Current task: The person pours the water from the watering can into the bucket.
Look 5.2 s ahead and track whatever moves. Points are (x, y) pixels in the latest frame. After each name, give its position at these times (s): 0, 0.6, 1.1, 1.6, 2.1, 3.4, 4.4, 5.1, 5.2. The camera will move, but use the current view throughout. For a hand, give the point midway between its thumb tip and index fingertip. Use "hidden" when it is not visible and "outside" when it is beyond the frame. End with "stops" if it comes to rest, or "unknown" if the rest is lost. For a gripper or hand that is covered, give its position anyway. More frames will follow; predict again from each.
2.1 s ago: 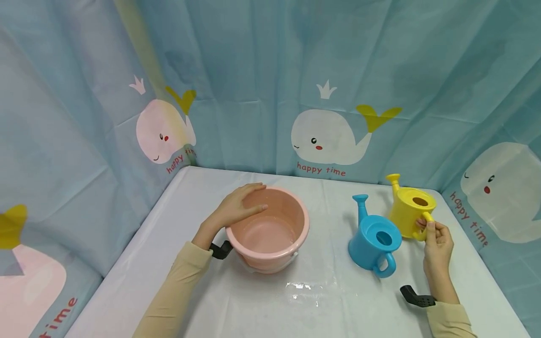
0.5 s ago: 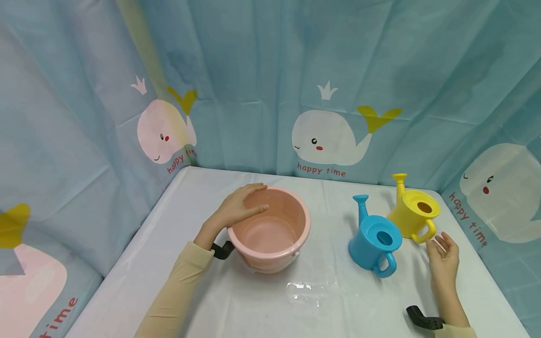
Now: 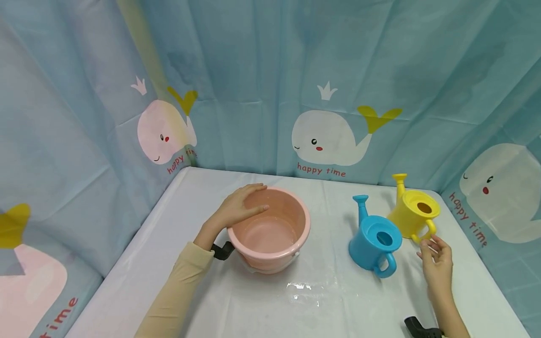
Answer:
blue watering can: (374, 242) (374, 242) (374, 242) (375, 242) (375, 242) (381, 236) (373, 228) (359, 227) (357, 227)
right hand: (426, 241) (398, 253) (388, 258) (379, 262) (382, 262) (399, 254) (397, 245) (386, 240) (384, 240)

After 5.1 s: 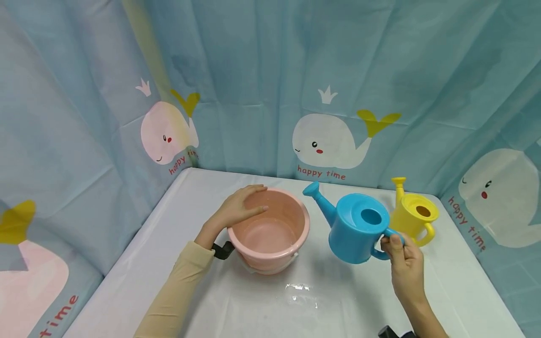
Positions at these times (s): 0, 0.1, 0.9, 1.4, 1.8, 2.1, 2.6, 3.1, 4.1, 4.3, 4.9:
blue watering can: (358, 228) (355, 229) (339, 232) (338, 232) (336, 230) (336, 229) (335, 227) (333, 224) (330, 222) stops
right hand: (384, 241) (382, 241) (364, 240) (363, 236) (361, 230) (360, 228) (359, 228) (356, 223) (352, 218) stops

